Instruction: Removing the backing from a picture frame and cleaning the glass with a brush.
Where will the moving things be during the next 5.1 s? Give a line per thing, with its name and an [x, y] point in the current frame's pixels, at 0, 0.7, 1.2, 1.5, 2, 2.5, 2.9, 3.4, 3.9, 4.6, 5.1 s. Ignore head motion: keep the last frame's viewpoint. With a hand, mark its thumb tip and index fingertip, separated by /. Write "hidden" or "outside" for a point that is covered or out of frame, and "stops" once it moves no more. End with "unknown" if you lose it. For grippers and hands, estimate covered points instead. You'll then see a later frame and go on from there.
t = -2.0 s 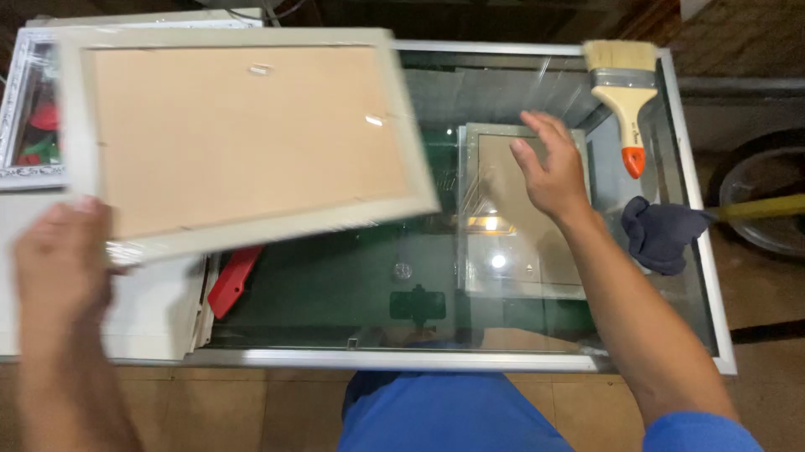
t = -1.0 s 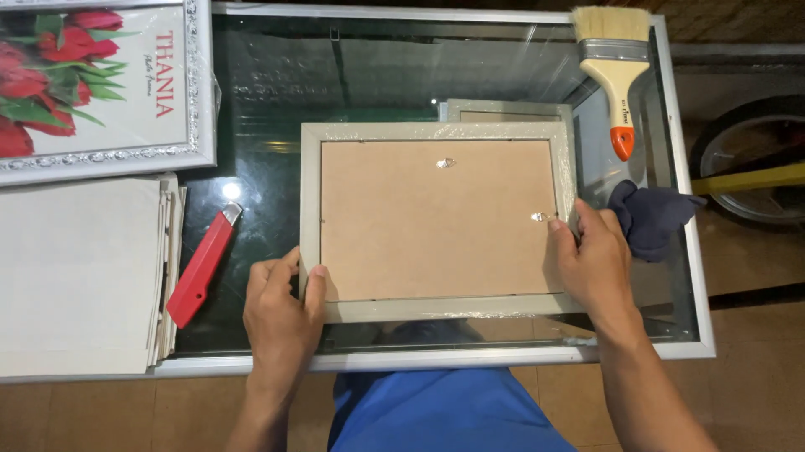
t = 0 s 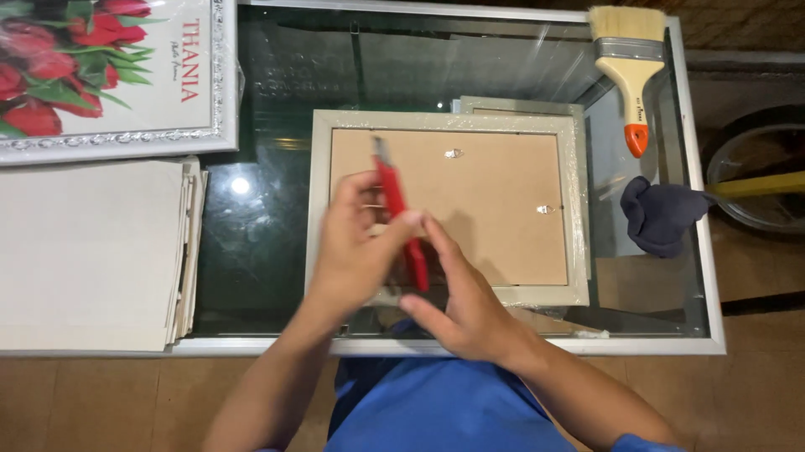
red utility knife: [400, 216] [397, 170] [342, 136] [339, 129] [335, 129] [326, 270] [355, 123] [364, 113] [556, 120] [602, 137] [615, 193]
left hand: [417, 218]/[388, 174] [338, 104]/[329, 114] stops
right hand: [400, 308]/[423, 218] [430, 183]/[411, 159] [383, 143]/[369, 127] [378, 127]/[366, 126] [369, 124]/[363, 124] [368, 287]/[351, 274] [403, 122]/[389, 116] [409, 109]/[392, 104] [597, 118]/[576, 110] [619, 147]/[606, 131] [632, 205]/[617, 187]

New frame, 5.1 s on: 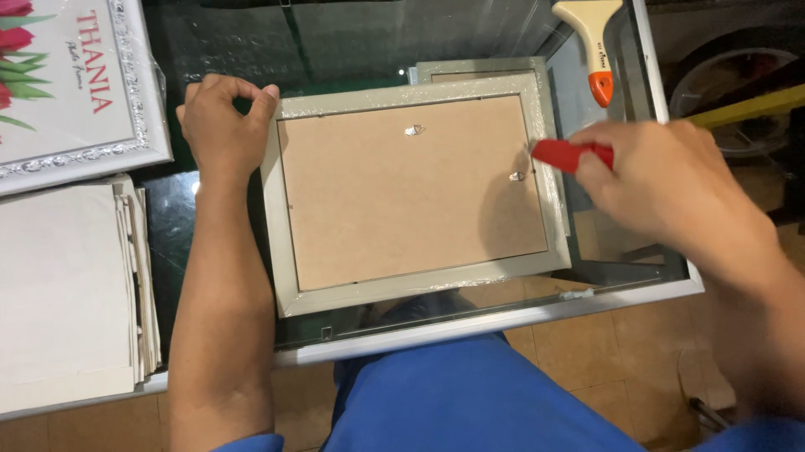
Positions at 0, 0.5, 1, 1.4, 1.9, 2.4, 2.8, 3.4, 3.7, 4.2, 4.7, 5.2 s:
red utility knife: [579, 157] [602, 268] [411, 173] [343, 188] [341, 191] [382, 185] [417, 194] [224, 120] [239, 132] [251, 237] [231, 287] [493, 220]
left hand: [272, 93]/[260, 107] [272, 94]/[260, 108] [383, 191]/[386, 158] [348, 212]/[351, 161] [351, 211]/[351, 164] [386, 217]/[392, 165] [407, 204]/[414, 169] [276, 132]/[260, 96] [276, 139]/[264, 106] [283, 235]/[274, 196] [272, 284]/[282, 256] [510, 235]/[529, 220]
right hand: [599, 162]/[582, 144] [619, 271]/[606, 255] [396, 190]/[401, 150] [360, 202]/[350, 179] [353, 203]/[354, 195] [402, 227]/[398, 182] [437, 178]/[421, 207] [477, 97]/[484, 67] [471, 85]/[469, 66] [469, 82]/[474, 67] [476, 88]/[476, 62] [480, 87]/[474, 62]

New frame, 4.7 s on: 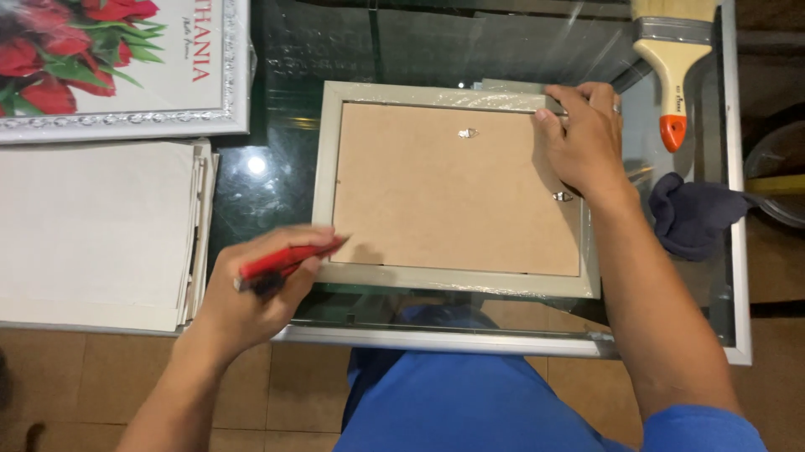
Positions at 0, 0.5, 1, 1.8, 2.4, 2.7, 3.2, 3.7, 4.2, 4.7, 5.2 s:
red utility knife: [284, 261] [542, 246] [512, 258] [402, 174] [551, 90] [431, 82] [289, 91] [483, 104] [543, 103] [559, 134] [570, 219]
left hand: [320, 265]/[334, 242] [556, 265]/[580, 252] [522, 276]/[551, 262] [426, 193]/[430, 179] [554, 114]/[571, 95] [448, 111]/[457, 90] [311, 114]/[317, 92] [502, 115]/[505, 102] [560, 120]/[557, 96] [577, 150]/[573, 123] [587, 234]/[584, 207]
right hand: [544, 115]/[549, 90] [549, 115]/[547, 89] [553, 111]/[544, 90] [640, 89]/[604, 63] [617, 91]/[578, 81] [604, 91]/[573, 86] [571, 104]/[560, 97] [602, 87]/[568, 85] [613, 86]/[570, 84] [620, 87]/[577, 73] [621, 85]/[578, 71]

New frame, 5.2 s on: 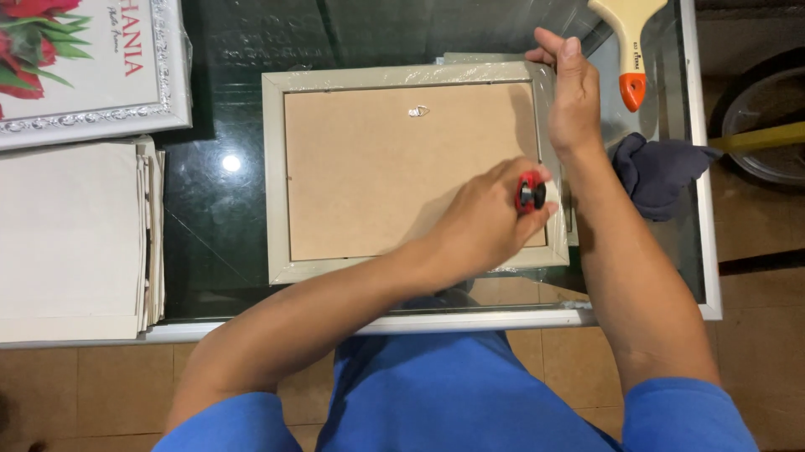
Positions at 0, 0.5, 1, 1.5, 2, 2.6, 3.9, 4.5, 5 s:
red utility knife: [530, 192] [366, 125] [241, 91] [250, 135] [246, 208] [215, 196] [186, 215] stops
left hand: [547, 207]/[543, 179] [384, 144]/[391, 124] [266, 101]/[263, 81] [276, 146]/[273, 125] [276, 218]/[275, 198] [216, 200]/[206, 210] [314, 85]/[305, 104] [312, 76]/[311, 103] [313, 74]/[314, 107]
right hand: [575, 46]/[535, 36] [519, 83]/[514, 65] [519, 87]/[515, 66] [520, 88]/[515, 67] [519, 88]/[516, 67] [523, 85]/[519, 65] [525, 92]/[537, 97] [526, 80]/[539, 93] [529, 76]/[540, 98]

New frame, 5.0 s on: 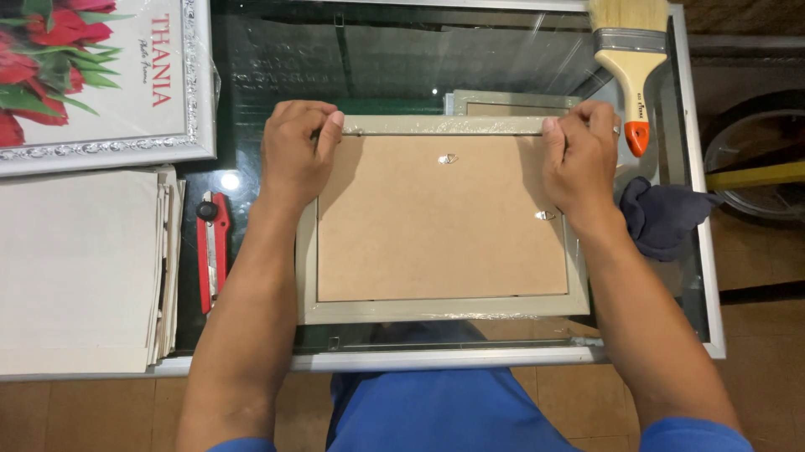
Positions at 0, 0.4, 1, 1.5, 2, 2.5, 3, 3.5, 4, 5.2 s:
tan backing board: [440, 215] [440, 215] [440, 215] [441, 221] [443, 221] [453, 227] [489, 185] [506, 82] [463, 43] [446, 49]
left hand: [339, 112]/[337, 142] [332, 106]/[333, 140] [346, 119]/[336, 133] [324, 105]/[336, 127] [326, 119]/[315, 133] [322, 233]/[318, 189] [295, 112]/[259, 108] [311, 42]/[295, 33] [327, 69]/[327, 53] [333, 83]/[326, 66]
right hand: [546, 121]/[554, 141] [525, 129]/[551, 140] [523, 132]/[541, 132] [461, 160]/[463, 169] [469, 149]/[487, 106] [568, 241]/[559, 206] [755, 122]/[753, 113] [712, 63]/[706, 45] [571, 73]/[575, 55] [544, 79]/[556, 54]

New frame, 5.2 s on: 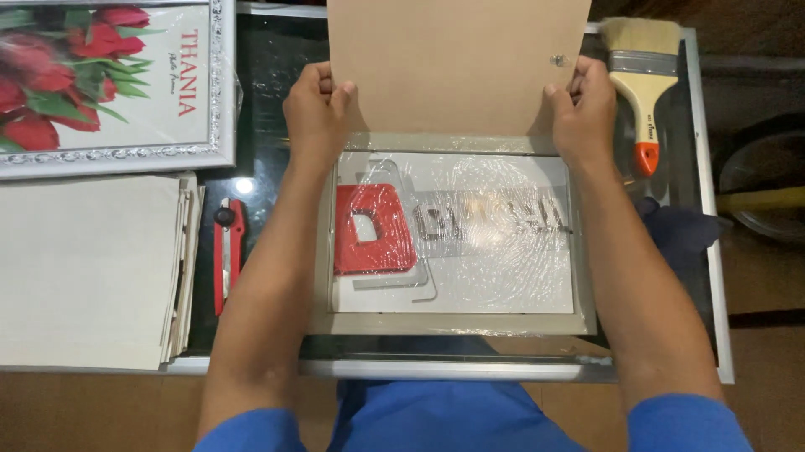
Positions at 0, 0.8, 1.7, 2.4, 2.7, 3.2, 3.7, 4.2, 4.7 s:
left hand: [344, 89]/[337, 73] [369, 137]/[368, 128] [332, 213]/[323, 220] [354, 288]/[358, 288] [366, 307]/[366, 307] [359, 245]/[346, 245] [363, 130]/[363, 125] [353, 139]/[352, 133] [329, 219]/[319, 227]
right hand: [553, 87]/[565, 62] [532, 143]/[536, 140] [576, 216]/[583, 221] [543, 298]/[537, 293] [532, 309]/[531, 311] [546, 257]/[549, 251] [530, 141]/[533, 137] [541, 147]/[539, 153] [571, 221]/[582, 228]

